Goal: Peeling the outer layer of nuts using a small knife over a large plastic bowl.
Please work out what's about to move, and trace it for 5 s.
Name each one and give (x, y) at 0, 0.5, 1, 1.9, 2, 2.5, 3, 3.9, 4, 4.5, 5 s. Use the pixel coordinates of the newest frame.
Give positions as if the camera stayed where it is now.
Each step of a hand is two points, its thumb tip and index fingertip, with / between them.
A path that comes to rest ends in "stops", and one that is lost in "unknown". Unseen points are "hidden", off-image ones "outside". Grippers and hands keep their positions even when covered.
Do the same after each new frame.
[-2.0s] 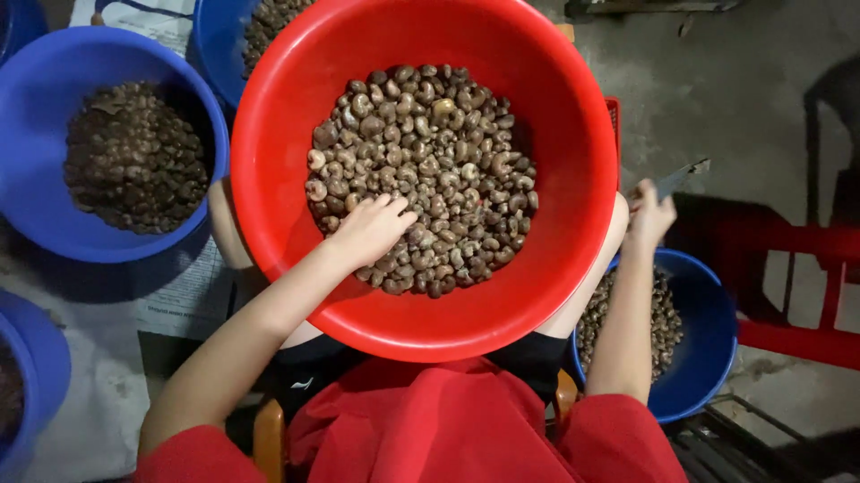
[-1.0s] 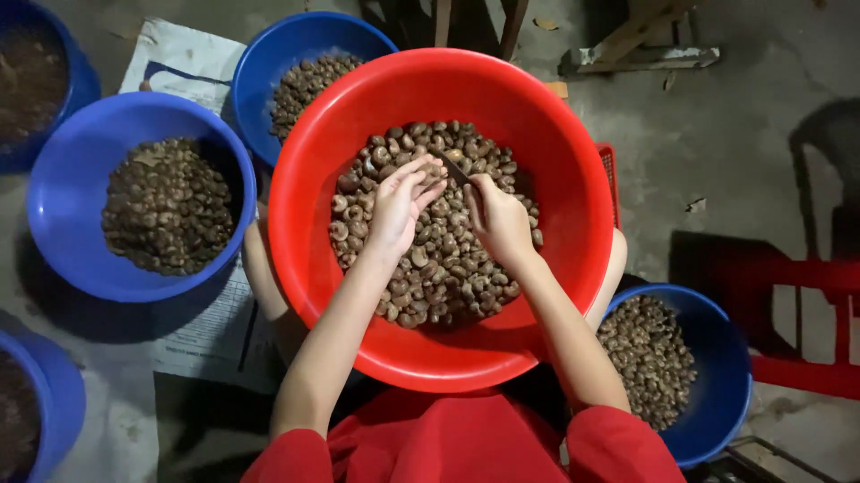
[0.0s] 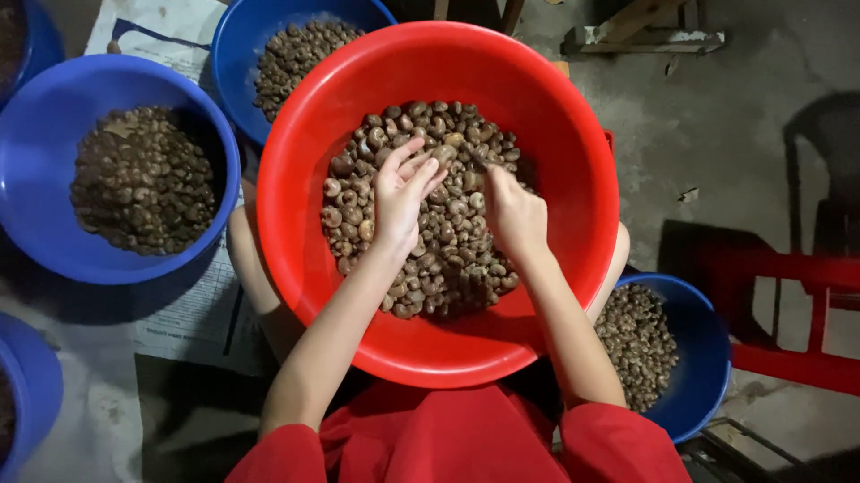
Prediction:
small knife: (478, 161) (477, 160) (502, 150) (469, 165) (480, 159) (500, 159) (502, 162) (493, 158) (487, 165) (503, 166) (503, 168)
brown cashew nut: (443, 156) (444, 151) (478, 170) (448, 157) (448, 157) (452, 161) (479, 172) (462, 164) (469, 165) (479, 169) (480, 182)
left hand: (432, 161)/(419, 141) (432, 157)/(415, 137) (472, 185)/(468, 148) (449, 166)/(444, 144) (449, 166)/(446, 145) (449, 166)/(454, 150) (479, 186)/(483, 162) (461, 176)/(458, 161) (467, 176)/(468, 162) (470, 176)/(475, 159) (486, 195)/(478, 204)
right hand: (488, 182)/(489, 169) (486, 181)/(487, 167) (486, 170)/(479, 166) (488, 187)/(487, 170) (493, 182)/(493, 165) (503, 177)/(497, 166) (485, 184)/(488, 172) (506, 183)/(504, 167) (496, 185)/(495, 172) (488, 176)/(507, 159) (488, 181)/(491, 185)

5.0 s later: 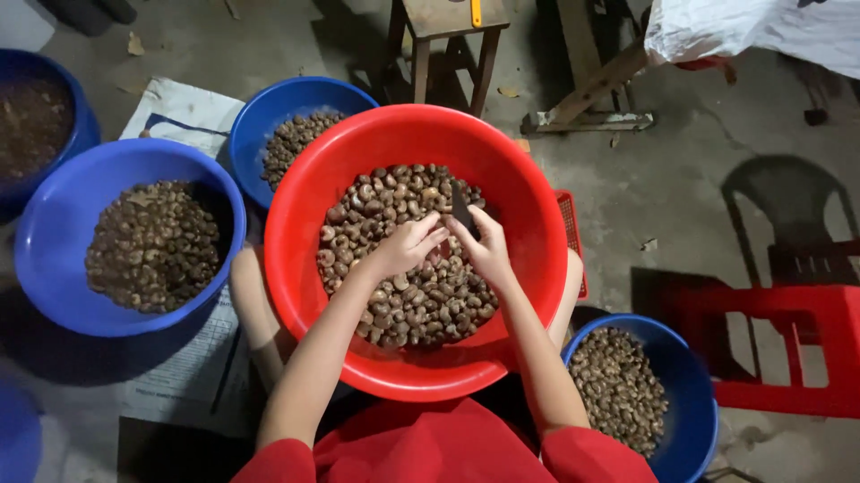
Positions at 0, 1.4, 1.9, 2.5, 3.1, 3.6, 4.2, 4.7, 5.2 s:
small knife: (461, 209) hidden (623, 180) (457, 187) (454, 204) (457, 198) (461, 196) (456, 202) (456, 201)
brown cashew nut: hidden hidden hidden (437, 208) (420, 199) (431, 204) (442, 220) (432, 216) (422, 205)
left hand: (447, 231)/(442, 241) (406, 253)/(402, 251) (374, 202)/(372, 195) (430, 217)/(435, 208) (418, 207)/(426, 203) (429, 216)/(424, 203) (440, 234)/(435, 211) (430, 222)/(431, 213) (421, 213)/(416, 199)
right hand: (448, 221)/(452, 224) (599, 234)/(602, 244) (613, 179)/(607, 186) (440, 200)/(439, 194) (457, 212)/(456, 207) (464, 211)/(462, 205) (451, 216)/(452, 220) (451, 218)/(449, 218) (465, 215)/(462, 211)

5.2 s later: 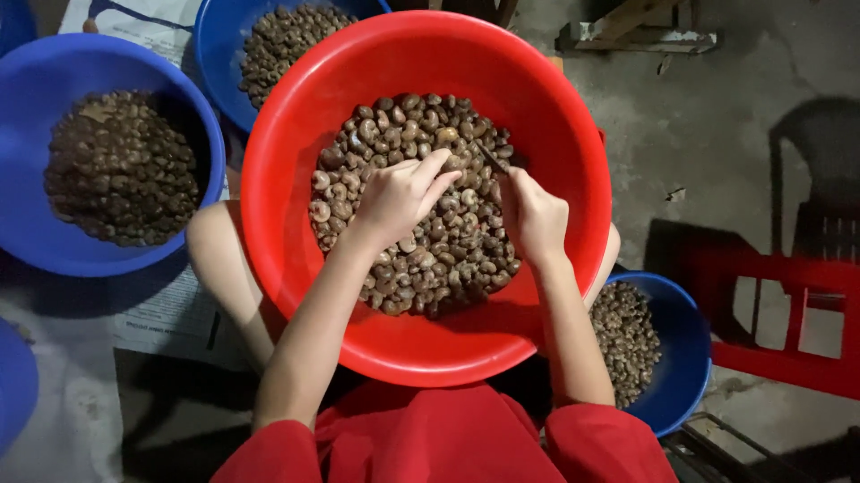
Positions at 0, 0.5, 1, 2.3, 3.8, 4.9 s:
small knife: (494, 161) (514, 162) (519, 169) (490, 173) (525, 170) (471, 187)
brown cashew nut: (454, 164) (463, 179) (482, 191) (466, 179) hidden hidden
left hand: (452, 174)/(447, 156) (468, 194)/(463, 182) (488, 198)/(489, 180) (449, 184)/(455, 164) (461, 185)/(463, 170) (454, 181)/(449, 168)
right hand: (505, 179)/(501, 173) (512, 178)/(503, 181) (501, 184)/(504, 183) (498, 193)/(493, 183) (529, 188)/(529, 176) (487, 208)/(485, 194)

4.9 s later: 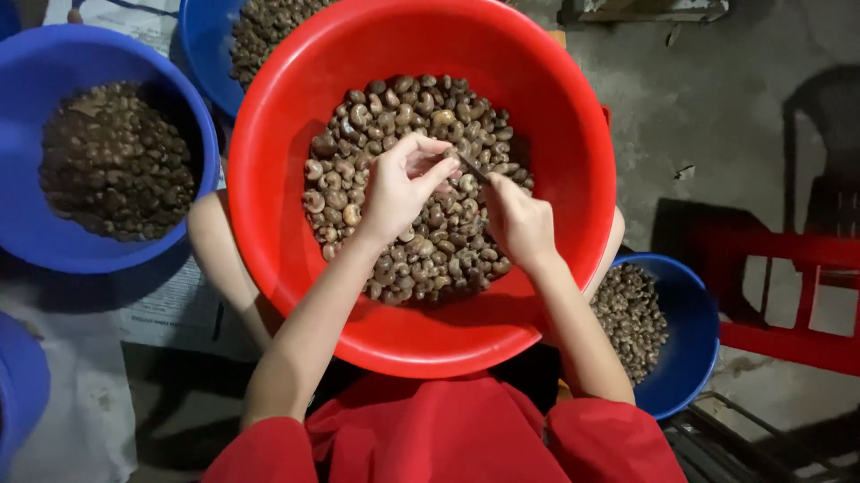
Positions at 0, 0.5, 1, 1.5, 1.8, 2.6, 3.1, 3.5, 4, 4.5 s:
small knife: (473, 169) (502, 135) (472, 161) (496, 154) (505, 141) (477, 149) (483, 147) (511, 131) (500, 144) (493, 144)
brown cashew nut: (450, 156) (474, 166) (457, 163) (464, 156) (479, 173) (449, 141) (456, 140) (483, 171) (464, 152) (455, 153)
left hand: (455, 163)/(449, 149) (464, 165)/(468, 154) (450, 160)/(458, 152) (454, 165)/(455, 146) (473, 185)/(481, 160) (446, 161)/(438, 144) (446, 153)/(462, 157) (473, 183)/(468, 173) (462, 165)/(461, 171) (453, 167)/(446, 151)
right hand: (490, 190)/(488, 175) (483, 159)/(477, 154) (487, 176)/(486, 164) (498, 163)/(497, 148) (488, 170)/(486, 163) (486, 173)/(485, 157) (488, 170)/(491, 158) (509, 150)/(496, 159) (501, 159)/(494, 155) (504, 163)/(501, 158)

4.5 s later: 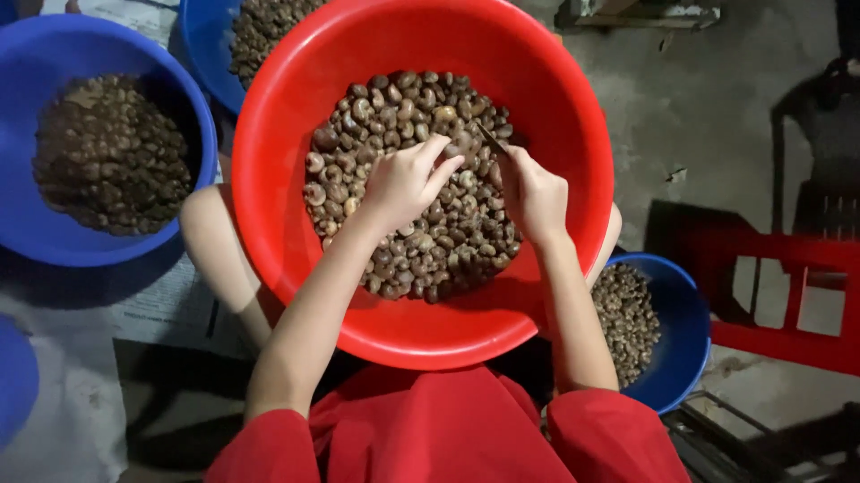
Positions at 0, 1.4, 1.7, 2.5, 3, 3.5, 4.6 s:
small knife: (493, 141) (623, 117) (452, 133) (464, 144) (476, 137) (500, 135) (503, 141)
brown cashew nut: hidden (471, 152) (430, 129) (437, 136) (444, 136) (468, 158) (453, 137)
left hand: (454, 162)/(447, 147) (470, 166)/(472, 143) (435, 138)/(424, 118) (440, 146)/(436, 130) (441, 147)/(431, 128) (470, 171)/(469, 151) (444, 145)/(454, 151)
right hand: (504, 159)/(500, 155) (621, 136)/(616, 129) (471, 162)/(467, 141) (480, 166)/(481, 154) (490, 164)/(491, 152) (482, 161)/(481, 149) (499, 159)/(498, 149)

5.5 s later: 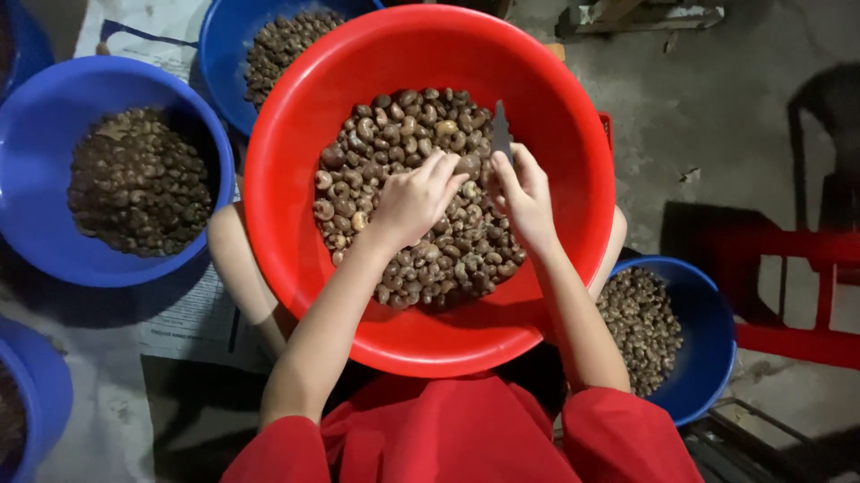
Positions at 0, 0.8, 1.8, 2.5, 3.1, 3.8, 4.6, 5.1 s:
small knife: (501, 136) (491, 152) (516, 167) (515, 166) (487, 158) (492, 163) (628, 202) (665, 128)
brown cashew nut: (466, 165) (470, 166) (484, 187) (486, 189) (470, 171) (471, 173) hidden hidden
left hand: (462, 174)/(455, 158) (463, 172)/(469, 190) (470, 198)/(471, 176) (477, 197)/(480, 175) (470, 186)/(475, 167) (467, 185)/(479, 168) (436, 181)/(435, 171) (505, 235)/(506, 205)
right hand: (499, 156)/(488, 159) (490, 168)/(481, 151) (483, 199)/(496, 167) (500, 187)/(495, 166) (501, 176)/(498, 166) (500, 178)/(496, 168) (642, 189)/(640, 198) (680, 105)/(671, 99)

